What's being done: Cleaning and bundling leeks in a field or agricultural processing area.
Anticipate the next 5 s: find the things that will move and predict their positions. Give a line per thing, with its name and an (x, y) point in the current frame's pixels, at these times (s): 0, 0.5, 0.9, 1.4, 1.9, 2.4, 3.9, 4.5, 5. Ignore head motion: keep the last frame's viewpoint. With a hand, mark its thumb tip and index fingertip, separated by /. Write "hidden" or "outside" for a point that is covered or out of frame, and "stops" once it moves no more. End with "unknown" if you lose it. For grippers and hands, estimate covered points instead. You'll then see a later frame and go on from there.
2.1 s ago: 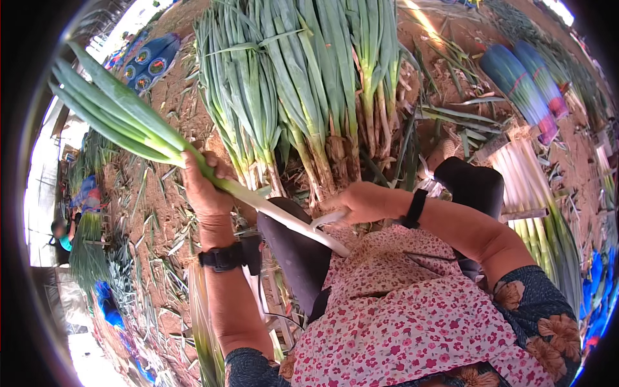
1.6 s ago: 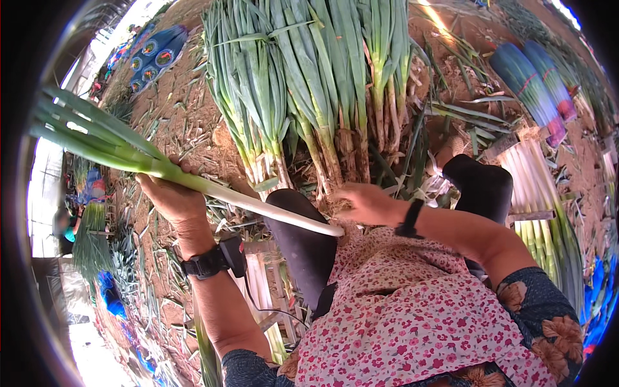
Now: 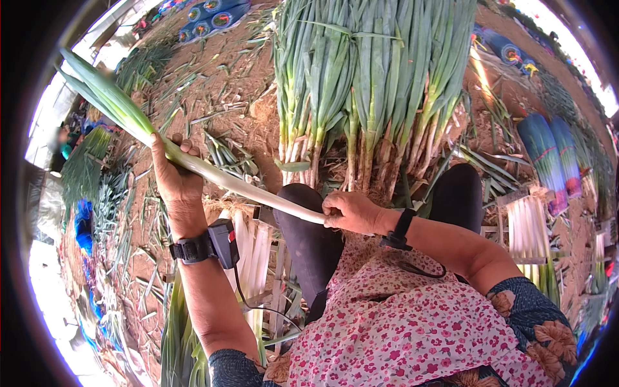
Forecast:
long leek with white stalk: (169, 150) (161, 168) (160, 205) (157, 223) (152, 238) (162, 241) (248, 322) (241, 351) (240, 357)
left hand: (153, 137)/(168, 136) (154, 152)/(150, 157) (151, 193)/(139, 201) (157, 206)/(139, 205) (142, 226)/(142, 225) (138, 251)/(149, 228) (243, 345)/(247, 339) (245, 377)/(220, 367) outside/(228, 382)
right hand: (328, 224)/(332, 215) (316, 217)/(321, 205) (325, 232)/(331, 223) (324, 224)/(320, 219) (318, 205)/(332, 207) (320, 241)/(303, 218) (262, 250)/(264, 248) (260, 240)/(263, 241) (256, 241)/(261, 241)

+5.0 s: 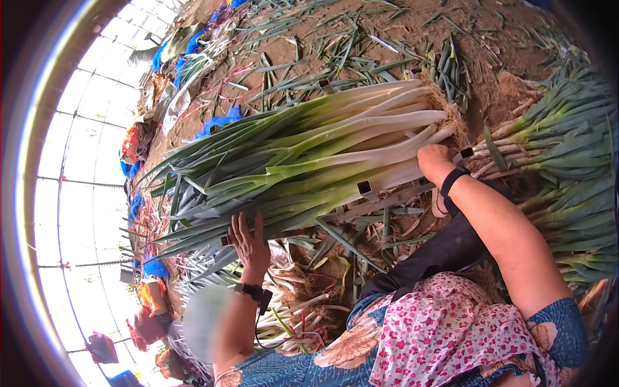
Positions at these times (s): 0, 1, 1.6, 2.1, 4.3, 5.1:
long leek with white stalk: (295, 208) (307, 206) (308, 198) (336, 183) hidden hidden
unpeeled leek with brown stalk: hidden hidden hidden hidden (553, 235) (564, 257)
left hand: (258, 235)/(254, 212) (254, 238)/(250, 213) (201, 157)/(192, 141) (226, 145)/(214, 136) unknown
right hand: (426, 158)/(426, 161) (430, 159)/(430, 163) (428, 158)/(428, 161) (427, 159)/(426, 161) (534, 236)/(533, 239) (542, 251)/(540, 257)

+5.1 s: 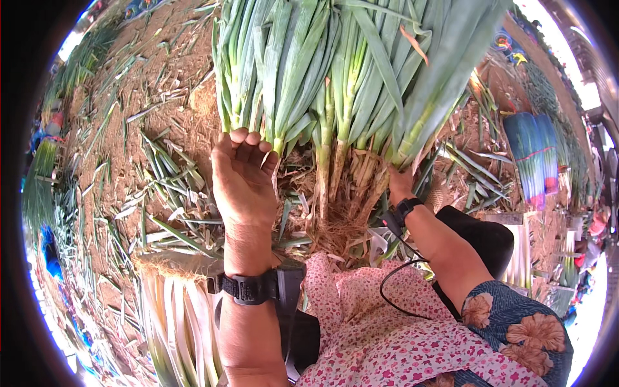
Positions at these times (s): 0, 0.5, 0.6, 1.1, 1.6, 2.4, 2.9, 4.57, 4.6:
thick leek with forked green leaves: (343, 128) (343, 128) (346, 123) (400, 79) (440, 162) (313, 181) (329, 206) (309, 272) (308, 271)
unpeeled leek with brown stalk: (411, 140) (458, 216) stops
left hand: (218, 142)/(240, 136) (227, 139)/(249, 135) (227, 143)/(248, 140) (256, 130)/(272, 130) (400, 176)/(373, 133) (273, 169)/(290, 124) (306, 173)/(290, 148) (295, 224)/(305, 179) (294, 218)/(304, 178)
right hand: (387, 161)/(395, 160) (343, 165)/(350, 162) (334, 156)/(342, 157) (384, 114)/(381, 106) (386, 196)/(394, 170) (354, 238)/(353, 179) (347, 254)/(351, 227) (315, 285)/(302, 249) (315, 285)/(303, 249)

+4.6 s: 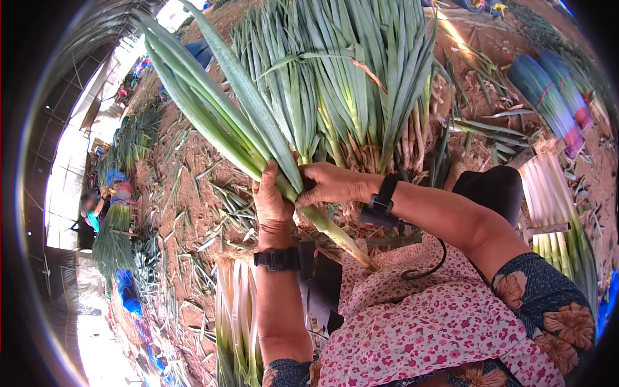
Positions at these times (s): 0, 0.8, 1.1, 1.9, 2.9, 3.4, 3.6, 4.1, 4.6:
thick leek with forked green leaves: (274, 179) (216, 189) (210, 187) (201, 195) (227, 202) (241, 197) (240, 193) (238, 194) (233, 186)
left hand: (270, 162)/(281, 152) (213, 170)/(217, 173) (207, 165)/(210, 172) (194, 176)/(203, 182) (225, 197)/(223, 186) (205, 202)/(225, 172) (221, 198)/(228, 177) (232, 201)/(241, 180) (225, 195)/(234, 166)
right hand: (299, 207)/(296, 192) (364, 226)/(355, 202) (318, 205)/(308, 205) (318, 238)/(313, 214) (292, 217)/(290, 213) (280, 215)/(297, 213) (274, 214)/(281, 206) (293, 206)/(297, 202) (289, 229)/(290, 213)

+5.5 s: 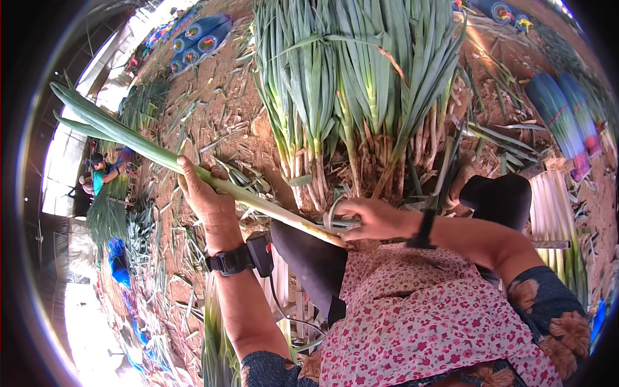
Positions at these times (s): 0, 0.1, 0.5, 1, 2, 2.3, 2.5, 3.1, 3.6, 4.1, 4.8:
thick leek with forked green leaves: (192, 170) (192, 171) (214, 200) (206, 202) (168, 221) (161, 237) (155, 240) (163, 219) (171, 215) (170, 209) (172, 222)
left hand: (178, 161)/(188, 159) (178, 157)/(189, 157) (216, 188)/(217, 182) (201, 185)/(205, 189) (165, 215)/(179, 210) (150, 236)/(179, 230) (141, 236)/(169, 231) (150, 209)/(155, 194) (158, 198)/(163, 196) (182, 193)/(162, 193) (161, 204)/(162, 210)
right hand: (347, 240)/(338, 210) (312, 240)/(310, 216) (300, 239)/(304, 228) (321, 195)/(324, 199) (300, 240)/(303, 234) (315, 213)/(311, 217) (369, 196)/(372, 200) (299, 224)/(299, 210) (303, 223)/(305, 218) (287, 217)/(284, 206) (375, 222)/(370, 212)

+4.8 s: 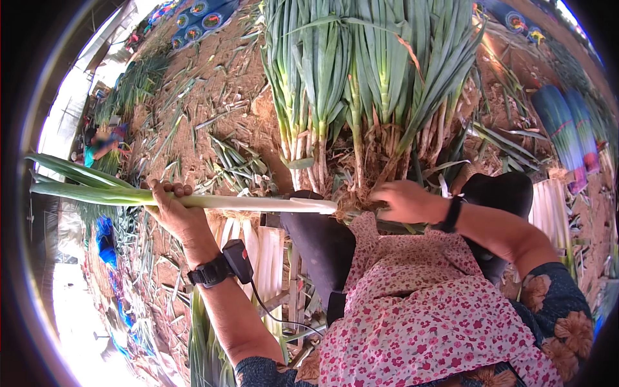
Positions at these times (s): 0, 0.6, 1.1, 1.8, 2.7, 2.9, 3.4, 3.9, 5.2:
thick leek with forked green leaves: (164, 198) (163, 198) (153, 207) (163, 223) (163, 239) (178, 239) (167, 227) (176, 339) (228, 344)
left hand: (154, 177)/(154, 184) (153, 182)/(146, 173) (136, 209)/(137, 180) (149, 204)/(164, 209) (149, 248)/(169, 235) (159, 250)/(179, 239) (157, 216)/(170, 212) (167, 354)/(159, 336) (275, 357)/(278, 351)
right hand: (383, 212)/(379, 201) (328, 211)/(332, 208) (378, 190)/(388, 185) (342, 242)/(341, 233) (346, 235)/(342, 229) (348, 237)/(346, 230) (328, 219)/(312, 182) (280, 273)/(291, 267) (289, 263)/(279, 253)

